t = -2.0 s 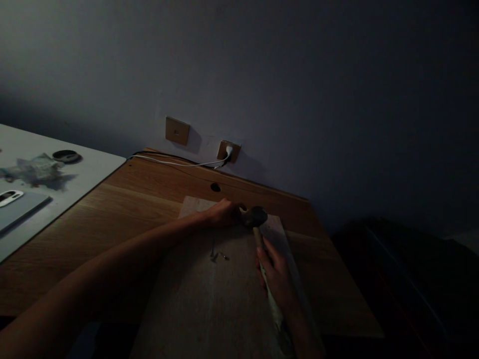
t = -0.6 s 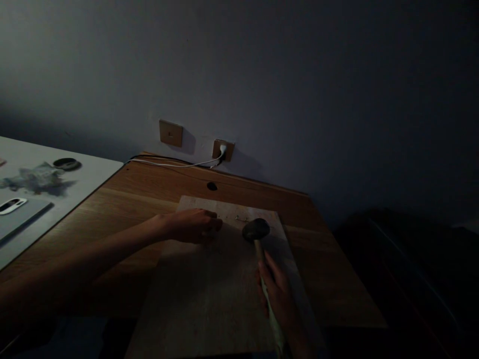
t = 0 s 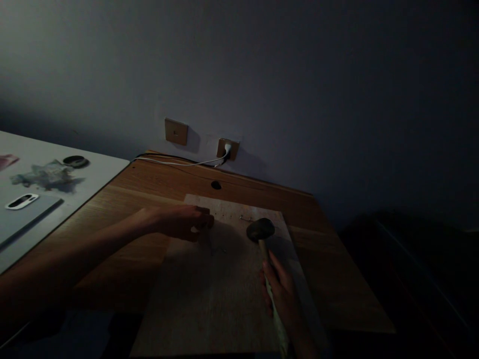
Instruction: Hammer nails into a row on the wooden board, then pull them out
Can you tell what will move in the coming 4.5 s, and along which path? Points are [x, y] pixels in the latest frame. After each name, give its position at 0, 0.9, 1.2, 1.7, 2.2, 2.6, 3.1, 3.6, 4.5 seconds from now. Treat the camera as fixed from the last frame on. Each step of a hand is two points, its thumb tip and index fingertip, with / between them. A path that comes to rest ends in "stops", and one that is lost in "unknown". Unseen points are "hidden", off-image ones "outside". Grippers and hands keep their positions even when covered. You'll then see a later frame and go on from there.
black-headed mallet with pale handle: [269, 277] [269, 277] [269, 277] [269, 278] [268, 274] [261, 253] [268, 265] [265, 274] [264, 274]
left hand: [196, 234]/[204, 234] [219, 224]/[226, 227] [227, 213]/[233, 214] [227, 216]/[233, 217] [228, 216]/[233, 217] [227, 216]/[237, 206] [226, 221]/[233, 216] [224, 250]/[228, 250] [219, 215]/[224, 216]
right hand: [262, 259]/[258, 251] [262, 259]/[260, 249] [262, 259]/[259, 251] [262, 259]/[261, 251] [260, 255]/[258, 247] [252, 235]/[250, 226] [259, 247]/[259, 239] [257, 257]/[258, 248] [257, 256]/[255, 249]

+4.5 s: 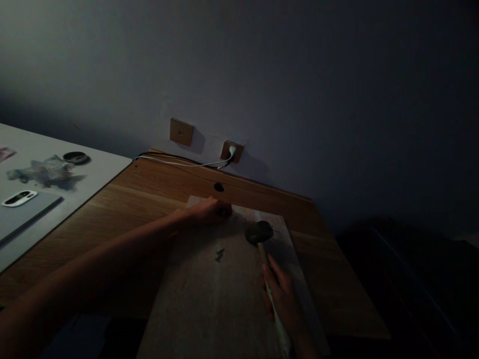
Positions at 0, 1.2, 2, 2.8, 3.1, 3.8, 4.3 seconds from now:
black-headed mallet with pale handle: [267, 279] [254, 261] [261, 277] [262, 278] [261, 279] [261, 279] [255, 269]
left hand: [222, 218]/[228, 219] [222, 218]/[233, 209] [211, 252]/[216, 251] [209, 219]/[214, 222] [213, 211]/[221, 214] [216, 216]/[221, 216] [215, 216]/[225, 210]
right hand: [261, 261]/[258, 253] [246, 242]/[243, 232] [255, 259]/[254, 249] [256, 260]/[252, 251] [255, 260]/[252, 249] [255, 259]/[252, 249] [248, 251]/[246, 240]

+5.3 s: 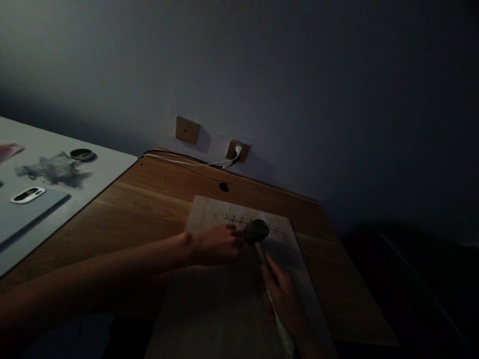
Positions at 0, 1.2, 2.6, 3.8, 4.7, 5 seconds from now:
black-headed mallet with pale handle: [266, 279] [267, 281] [269, 287] [305, 287] stops
pale wooden board: [237, 284] [237, 284] [237, 284] [280, 275] [289, 272] [230, 261]
small metal nail: hidden [217, 212] [217, 212] [286, 238] stops
left hand: [237, 256]/[241, 258] [213, 213]/[217, 213] [213, 216]/[220, 205] [241, 290]/[246, 273] [249, 299]/[255, 282] [182, 260]/[188, 252]
right hand: [260, 262]/[259, 251] [262, 263]/[257, 252] [262, 273]/[267, 253] [326, 294]/[319, 282] [354, 311]/[355, 300] [308, 306]/[311, 287]

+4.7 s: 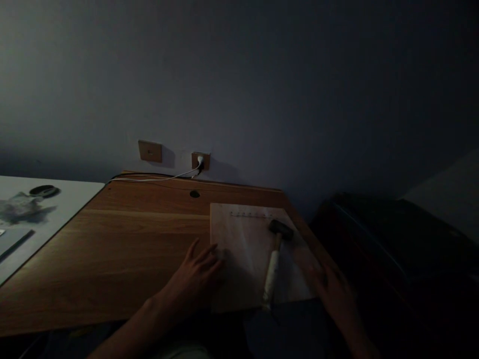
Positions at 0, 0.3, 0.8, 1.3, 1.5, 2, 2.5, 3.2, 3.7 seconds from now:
black-headed mallet with pale handle: [274, 259] [274, 259] [204, 272] [222, 263] stops
pale wooden board: [259, 253] [204, 256] [189, 260] stops
small metal nail: [231, 214] [231, 214] [162, 212] hidden hidden hidden hidden hidden hidden
left hand: [222, 281]/[226, 267] [157, 264]/[163, 258] [165, 217]/[172, 212] [171, 206]/[171, 208] [171, 199]/[168, 204] [179, 216]/[181, 213] [179, 209]/[177, 213] [181, 215]/[185, 215] [185, 210]/[181, 216]
right hand: [311, 270]/[315, 262] [271, 274]/[273, 259] [214, 259]/[201, 258] [237, 233]/[224, 230] [227, 212]/[229, 213] [226, 200]/[228, 204] [214, 204]/[220, 209] [218, 198]/[217, 207] [208, 214]/[209, 217]

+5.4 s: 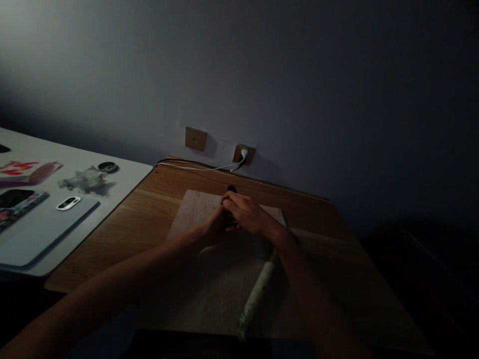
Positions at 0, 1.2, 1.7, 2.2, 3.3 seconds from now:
pale wooden board: [228, 259] [224, 257] [181, 237] [167, 235] [252, 266]
left hand: [237, 205]/[244, 211] [197, 270]/[202, 258] [113, 246]/[118, 238] [98, 247]/[98, 237] [177, 290]/[191, 271]
right hand: [225, 201]/[221, 209] [286, 290]/[283, 273] [229, 277]/[226, 260] [217, 278]/[213, 262] [326, 321]/[321, 301]

